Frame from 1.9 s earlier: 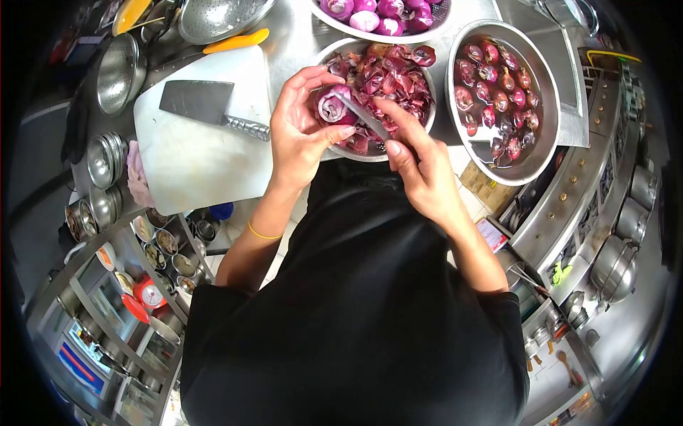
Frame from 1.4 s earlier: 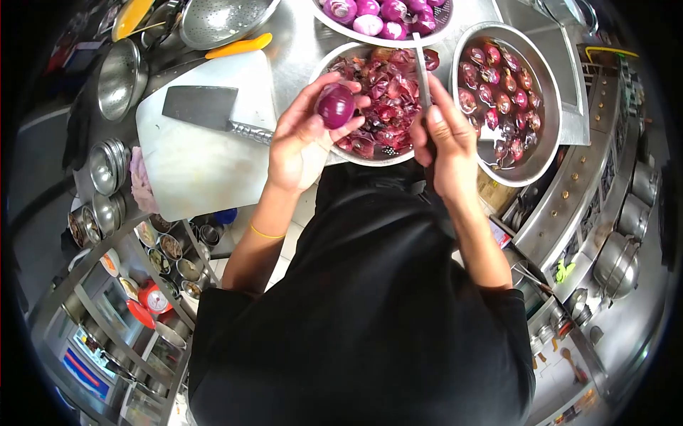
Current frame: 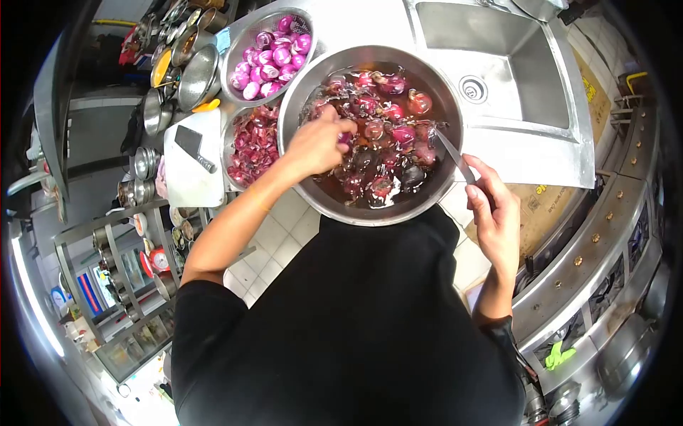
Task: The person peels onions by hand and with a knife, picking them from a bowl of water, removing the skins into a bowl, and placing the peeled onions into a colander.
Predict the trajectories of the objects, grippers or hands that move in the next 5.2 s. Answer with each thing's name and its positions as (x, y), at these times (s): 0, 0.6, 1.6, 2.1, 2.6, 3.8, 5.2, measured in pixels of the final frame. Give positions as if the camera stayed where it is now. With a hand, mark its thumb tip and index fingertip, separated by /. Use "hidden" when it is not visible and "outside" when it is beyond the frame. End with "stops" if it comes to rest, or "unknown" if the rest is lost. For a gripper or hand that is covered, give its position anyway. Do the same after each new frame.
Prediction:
small paring knife: (457, 158) (481, 166) (219, 146) (204, 156) (211, 153) (197, 156) (224, 136)
dark red onion: hidden hidden (218, 146) (203, 154) (208, 157) (197, 168) (202, 157)
left hand: (344, 147)/(350, 128) (386, 93)/(399, 67) (198, 141)/(218, 134) (187, 146)/(204, 149) (193, 148)/(207, 157) (180, 160)/(196, 170) (184, 167)/(199, 142)
right hand: (473, 184)/(471, 154) (488, 191)/(488, 164) (227, 158)/(226, 134) (208, 165)/(209, 142) (210, 164)/(222, 143) (202, 156)/(200, 141) (220, 142)/(235, 122)

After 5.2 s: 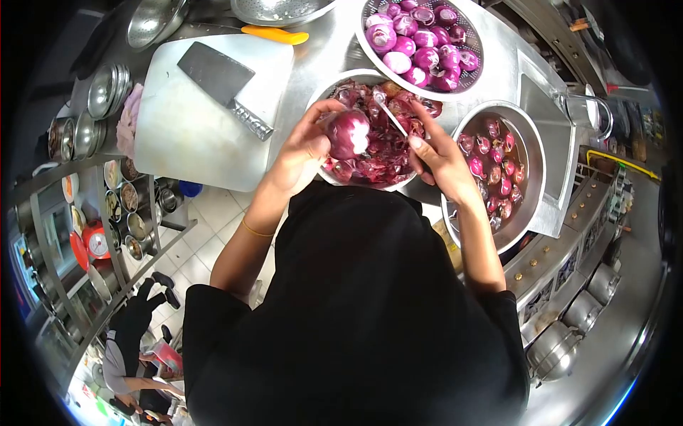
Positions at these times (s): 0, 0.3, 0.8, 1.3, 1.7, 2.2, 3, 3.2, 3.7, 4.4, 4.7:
small paring knife: (395, 120) (401, 113) (398, 107) (357, 132) (361, 132) (366, 110) (382, 107) (374, 110) (412, 122) (386, 128) (384, 137)
dark red onion: (348, 133) (347, 132) (362, 131) (338, 130) (334, 122) (344, 118) (359, 119) (358, 126) (376, 130) (360, 123) (363, 126)
left hand: (332, 143)/(349, 104) (362, 147)/(347, 108) (357, 145)/(356, 103) (314, 110)/(344, 98) (337, 119)/(323, 95) (364, 121)/(334, 93) (339, 115)/(350, 87) (365, 127)/(366, 100) (343, 124)/(341, 125) (363, 116)/(372, 101) (368, 118)/(373, 107)
right hand: (411, 134)/(412, 110) (391, 142)/(396, 105) (403, 130)/(404, 98) (378, 154)/(379, 116) (371, 154)/(367, 122) (380, 134)/(367, 111) (395, 125)/(378, 126) (393, 131)/(373, 126) (424, 126)/(411, 127) (401, 143)/(394, 118) (396, 154)/(395, 122)

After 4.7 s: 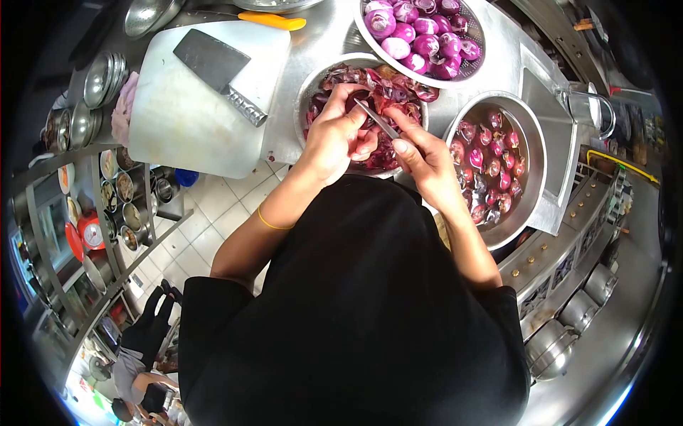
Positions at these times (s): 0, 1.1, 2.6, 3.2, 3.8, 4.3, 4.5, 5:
small paring knife: (380, 121) (377, 114) (389, 104) (390, 112) (399, 126) (391, 131) (398, 138) (361, 136)
dark red onion: (359, 110) (355, 114) (334, 105) (324, 107) (331, 110) (333, 111) (331, 111) (343, 115)
left hand: (364, 101)/(369, 90) (357, 111)/(363, 92) (318, 107)/(335, 78) (304, 106)/(322, 86) (315, 112)/(331, 90) (318, 114)/(335, 89) (315, 113)/(332, 89) (320, 108)/(345, 91)
right hand: (393, 139)/(392, 107) (394, 125)/(378, 138) (406, 126)/(411, 89) (406, 137)/(404, 106) (414, 142)/(413, 102) (410, 153)/(395, 117) (416, 158)/(406, 112) (382, 149)/(378, 109)

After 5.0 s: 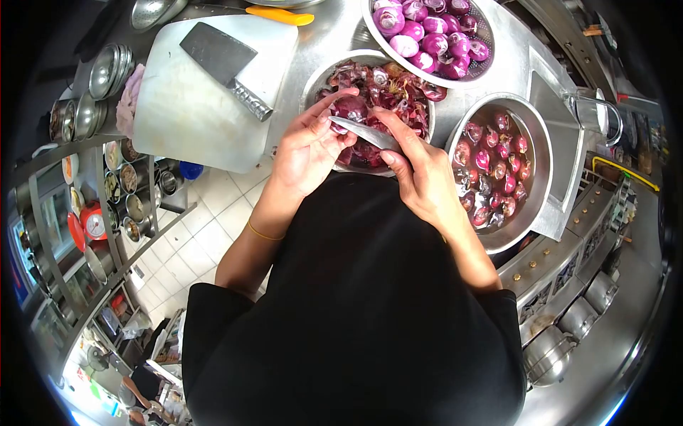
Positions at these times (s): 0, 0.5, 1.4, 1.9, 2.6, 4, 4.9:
small paring knife: (366, 133) (363, 134) (372, 140) (364, 134) (398, 104) (362, 117) (395, 129)
dark red onion: (348, 112) (351, 118) (357, 121) (356, 121) (359, 121) (343, 115) (334, 101)
left hand: (325, 104)/(351, 88) (330, 113)/(360, 94) (345, 121)/(361, 98) (344, 121)/(360, 99) (358, 128)/(361, 92) (359, 127)/(335, 108) (331, 111)/(323, 85)
right hand: (387, 148)/(384, 107) (387, 152)/(374, 114) (400, 155)/(384, 118) (408, 159)/(378, 129) (413, 135)/(402, 99) (376, 145)/(366, 106) (410, 143)/(409, 108)

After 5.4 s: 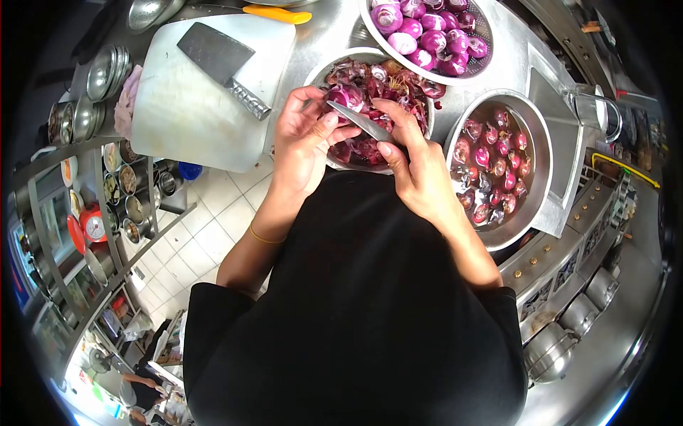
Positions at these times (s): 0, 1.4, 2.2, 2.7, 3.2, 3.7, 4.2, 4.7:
small paring knife: (363, 122) (372, 128) (372, 133) (403, 114) (393, 118) (426, 155) (535, 231) (544, 235)
dark red onion: (344, 102) (352, 114) (352, 120) (346, 121) (322, 113) (358, 54) hidden hidden
red onion: hidden hidden hidden hidden hidden hidden (536, 152) (546, 143)
left hand: (332, 111)/(324, 91) (336, 119)/(333, 89) (334, 127)/(339, 97) (330, 131)/(337, 102) (302, 123)/(311, 90) (381, 60)/(372, 43) (511, 140)/(525, 136) (539, 146)/(543, 129)
right hand: (384, 144)/(382, 101) (395, 149)/(384, 107) (393, 153)/(376, 117) (411, 121)/(399, 93) (405, 133)/(421, 95) (428, 178)/(448, 131) (524, 244)/(538, 231) (537, 243)/(550, 227)

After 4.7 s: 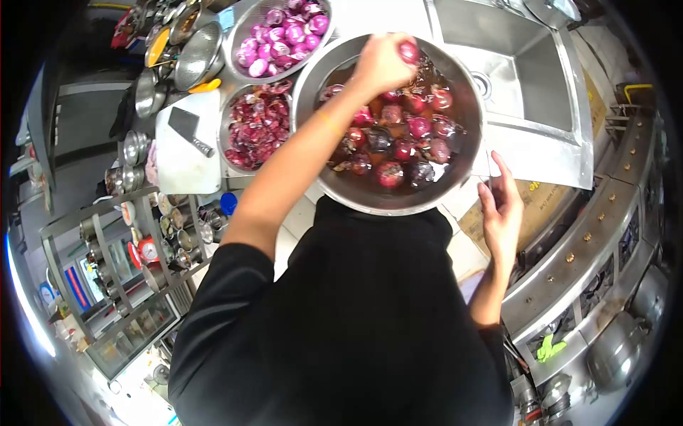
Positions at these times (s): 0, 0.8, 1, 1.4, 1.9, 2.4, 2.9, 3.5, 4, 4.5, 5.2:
small paring knife: (488, 170) (313, 140) (225, 144) (210, 142) (214, 143) (209, 131) (200, 125) (236, 104) (206, 141) (210, 139) (203, 126)
red onion: (407, 51) (258, 116) (201, 141) (189, 143) (186, 136) (191, 134) (179, 138) (185, 134) stops
left hand: (414, 62)/(410, 41) (266, 111)/(273, 96) (209, 141)/(211, 123) (194, 142)/(199, 126) (196, 140)/(197, 119) (199, 136)/(201, 117) (188, 138)/(186, 122) (186, 138)/(194, 118) (186, 134)/(197, 119) (192, 136)/(195, 123) (199, 138)/(187, 130)
right hand: (482, 187)/(493, 154) (310, 152)/(316, 119) (229, 156)/(233, 132) (213, 151)/(216, 130) (220, 154)/(217, 127) (214, 143)/(213, 118) (207, 135)/(203, 121) (238, 104)/(234, 102) (216, 150)/(211, 119) (217, 151)/(217, 128) (208, 140)/(208, 126)

